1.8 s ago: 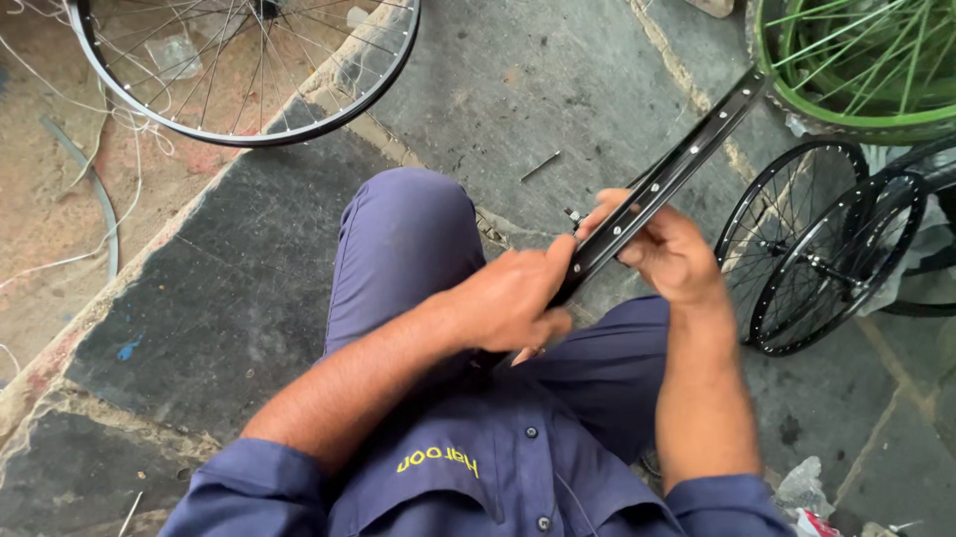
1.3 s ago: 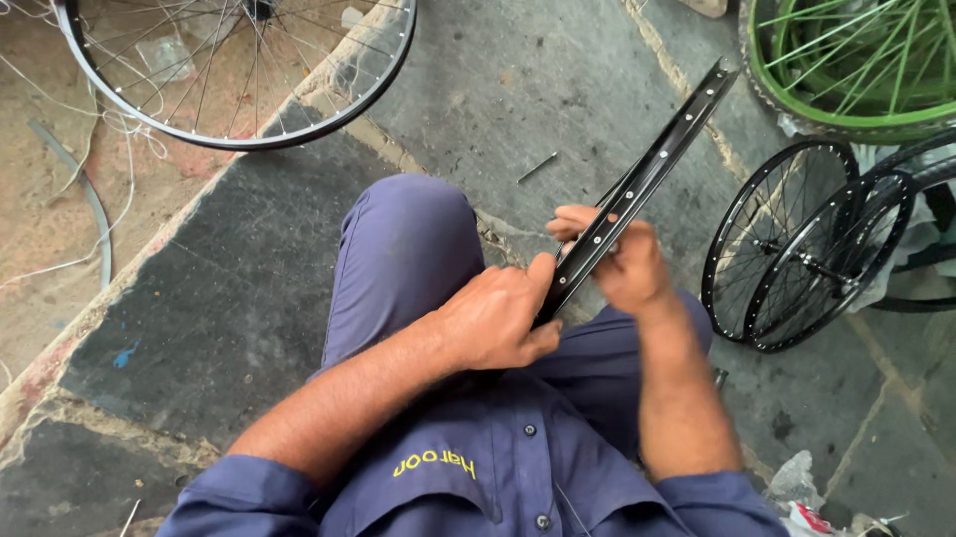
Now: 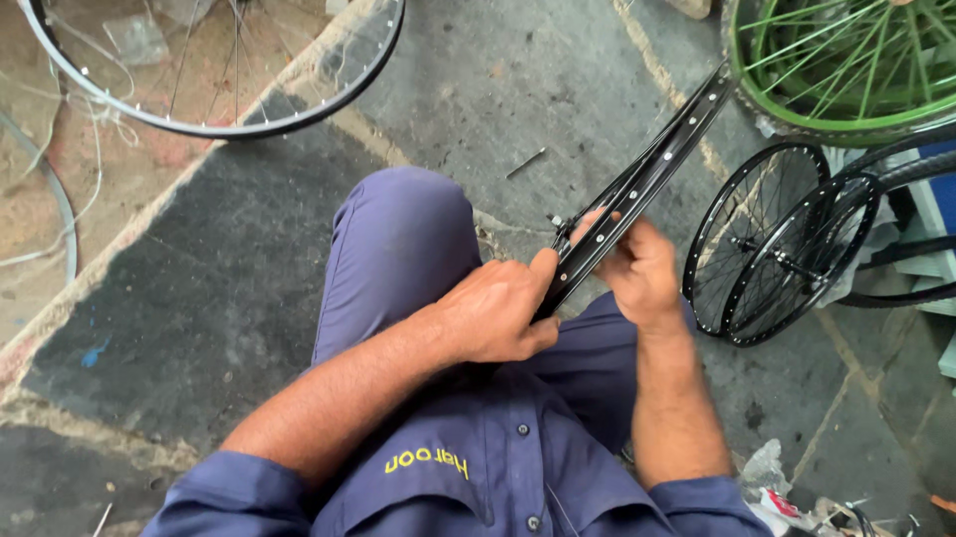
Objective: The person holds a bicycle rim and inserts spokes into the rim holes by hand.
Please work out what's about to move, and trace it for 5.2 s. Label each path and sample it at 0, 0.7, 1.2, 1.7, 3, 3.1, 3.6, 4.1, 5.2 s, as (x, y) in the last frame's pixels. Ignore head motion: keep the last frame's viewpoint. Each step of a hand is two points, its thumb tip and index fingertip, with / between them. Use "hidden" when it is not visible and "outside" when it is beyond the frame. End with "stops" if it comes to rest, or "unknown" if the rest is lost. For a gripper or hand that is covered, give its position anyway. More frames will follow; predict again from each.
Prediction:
black spoked bicycle wheel: (615, 215) (618, 221) (595, 225) (597, 212) (572, 201) (574, 201) (587, 200) (588, 202) (592, 209)
left hand: (553, 325)/(533, 283) (553, 329)/(534, 285) (533, 328)/(537, 256) (534, 328)/(537, 245) (535, 312)/(517, 239) (534, 311)/(519, 238) (536, 313)/(525, 236) (535, 314)/(528, 239) (540, 323)/(533, 248)
right hand: (591, 245)/(590, 223) (592, 256)/(592, 226) (636, 207)/(620, 189) (586, 266)/(594, 250) (543, 250)/(533, 222) (563, 247)/(549, 219) (577, 244)/(572, 211) (545, 245)/(535, 220) (590, 259)/(566, 211)

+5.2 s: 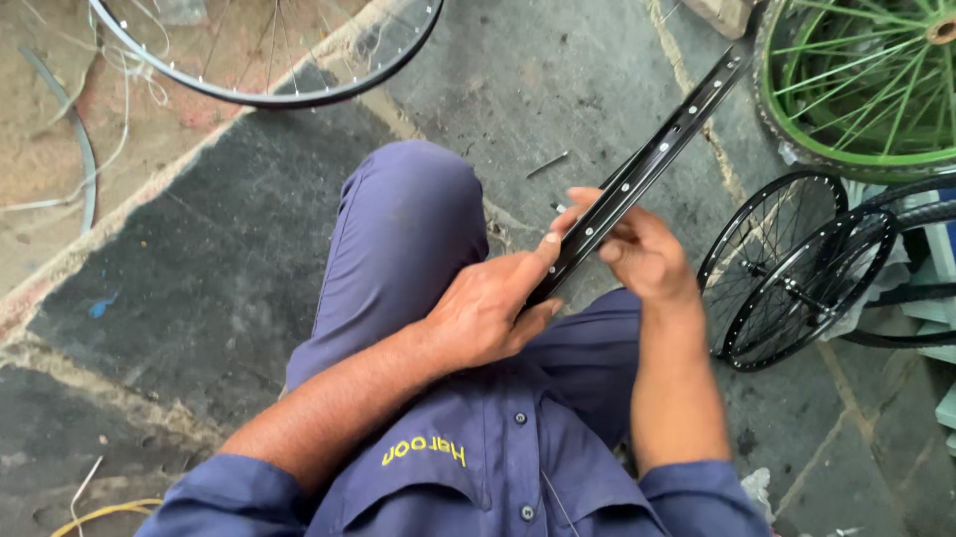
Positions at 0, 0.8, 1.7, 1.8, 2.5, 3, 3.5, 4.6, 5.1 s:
black spoked bicycle wheel: (615, 201) (614, 204) (605, 201) (601, 198) (598, 201) (595, 206) (604, 197) (609, 203) (595, 190)
left hand: (552, 312)/(553, 235) (551, 312)/(554, 225) (534, 313)/(529, 235) (534, 313)/(536, 231) (549, 307)/(538, 246) (550, 308)/(524, 276) (538, 327)/(518, 250) (562, 320)/(548, 222) (547, 300)/(533, 215)
right hand: (606, 253)/(586, 203) (578, 221)/(609, 212) (569, 241)/(562, 225) (588, 220)/(568, 206) (587, 251)/(565, 211) (544, 226)/(551, 203) (567, 226)/(576, 215) (564, 235)/(579, 208) (567, 238)/(594, 207)

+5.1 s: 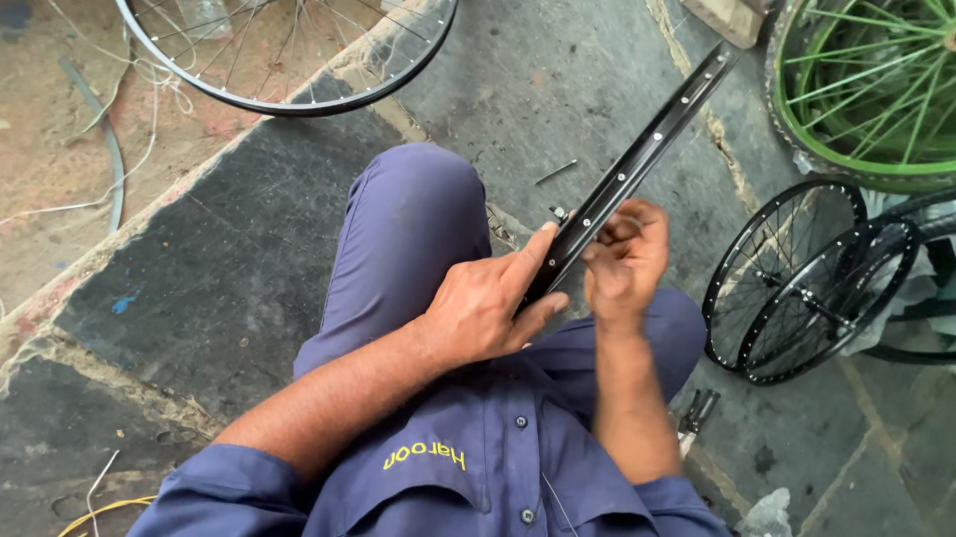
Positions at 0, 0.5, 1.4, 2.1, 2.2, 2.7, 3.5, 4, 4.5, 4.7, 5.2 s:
black spoked bicycle wheel: (608, 197) (615, 207) (626, 210) (624, 211) (622, 216) (618, 214) (623, 214) (599, 226) (613, 222) (612, 217) (616, 225)
left hand: (560, 305)/(547, 221) (557, 311)/(549, 230) (561, 316)/(555, 240) (562, 315)/(557, 237) (562, 322)/(556, 244) (558, 315)/(552, 241) (556, 327)/(553, 242) (550, 303)/(550, 204) (555, 334)/(547, 266) (554, 327)/(547, 265) (556, 330)/(543, 278)
right hand: (582, 245)/(609, 215) (569, 246)/(579, 216) (571, 235)/(593, 225) (593, 245)/(615, 229) (593, 245)/(601, 216) (587, 252)/(580, 228) (607, 253)/(610, 241) (623, 255)/(631, 243) (566, 239)/(590, 227) (577, 258)/(603, 254) (581, 273)/(582, 229)

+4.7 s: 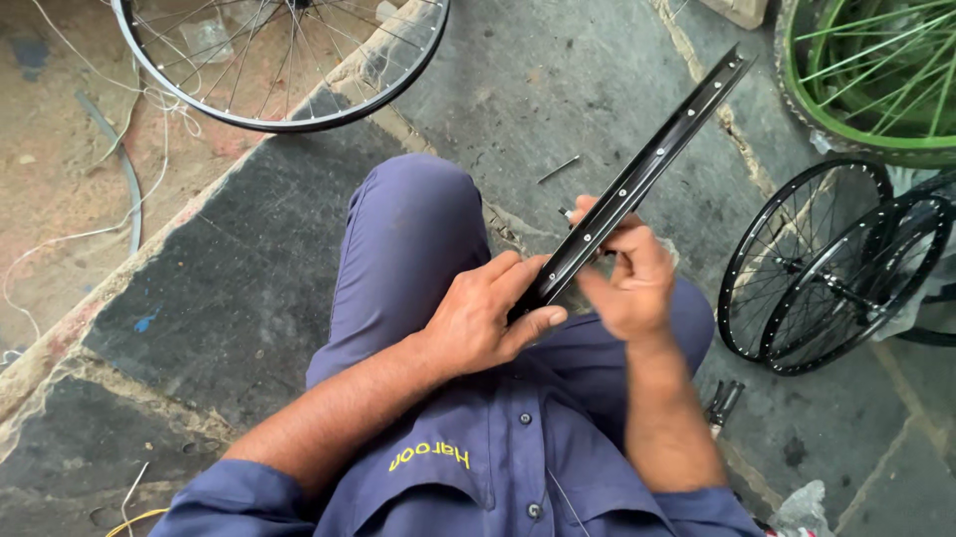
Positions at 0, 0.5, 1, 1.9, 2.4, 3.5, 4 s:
black spoked bicycle wheel: (612, 206) (617, 213) (616, 211) (624, 217) (620, 215) (626, 224) (615, 212)
left hand: (560, 319)/(550, 258) (563, 321)/(547, 271) (562, 319)/(546, 267) (563, 325)/(548, 274) (561, 323)/(545, 272) (571, 322)/(555, 267) (563, 305)/(560, 218)
right hand: (580, 249)/(607, 244) (586, 264)/(584, 220) (600, 259)/(605, 235) (573, 228)/(610, 234) (613, 258)/(604, 221) (593, 270)/(604, 229) (671, 173)/(686, 159)

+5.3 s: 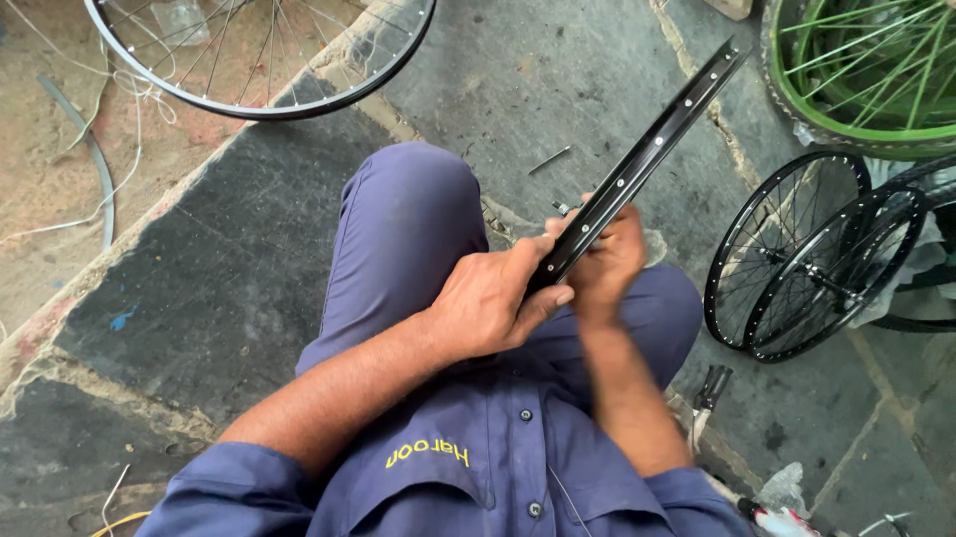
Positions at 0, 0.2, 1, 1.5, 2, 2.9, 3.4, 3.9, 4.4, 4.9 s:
left hand: (566, 299)/(549, 248) (565, 299)/(546, 248) (564, 298)/(545, 243) (565, 293)/(546, 239) (564, 299)/(550, 244) (564, 306)/(554, 246) (564, 303)/(552, 251) (537, 321)/(534, 240) (562, 295)/(546, 204) (556, 295)/(535, 224)
right hand: (566, 238)/(595, 215) (579, 243)/(572, 221) (593, 254)/(568, 222) (556, 227)/(567, 217) (556, 220)/(589, 233) (579, 236)/(603, 227) (568, 249)/(549, 226) (590, 193)/(634, 205) (584, 230)/(586, 212) (588, 225)/(573, 199)

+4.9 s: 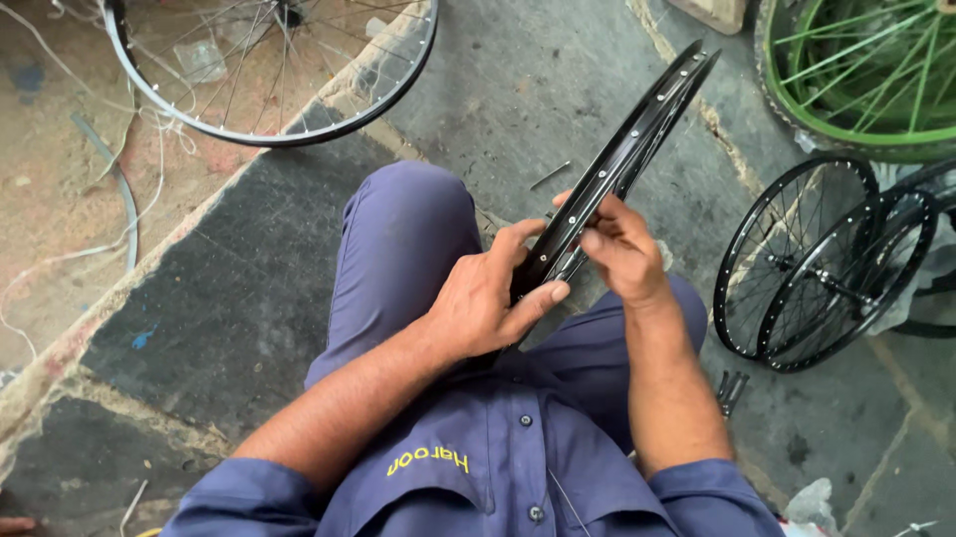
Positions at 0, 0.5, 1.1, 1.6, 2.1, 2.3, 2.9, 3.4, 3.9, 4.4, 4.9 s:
left hand: (560, 292)/(537, 224) (566, 288)/(542, 243) (564, 295)/(541, 246) (560, 294)/(537, 250) (565, 297)/(542, 246) (567, 306)/(546, 257) (564, 300)/(543, 255) (565, 297)/(543, 250) (567, 299)/(545, 248) (532, 318)/(532, 228) (552, 312)/(538, 229)
right hand: (589, 223)/(574, 200) (565, 203)/(590, 214) (579, 222)/(608, 202) (566, 239)/(559, 213) (571, 224)/(603, 222) (598, 238)/(596, 206) (569, 246)/(548, 213) (583, 256)/(561, 226) (583, 236)/(591, 220) (623, 212)/(624, 201) (592, 223)/(585, 238)

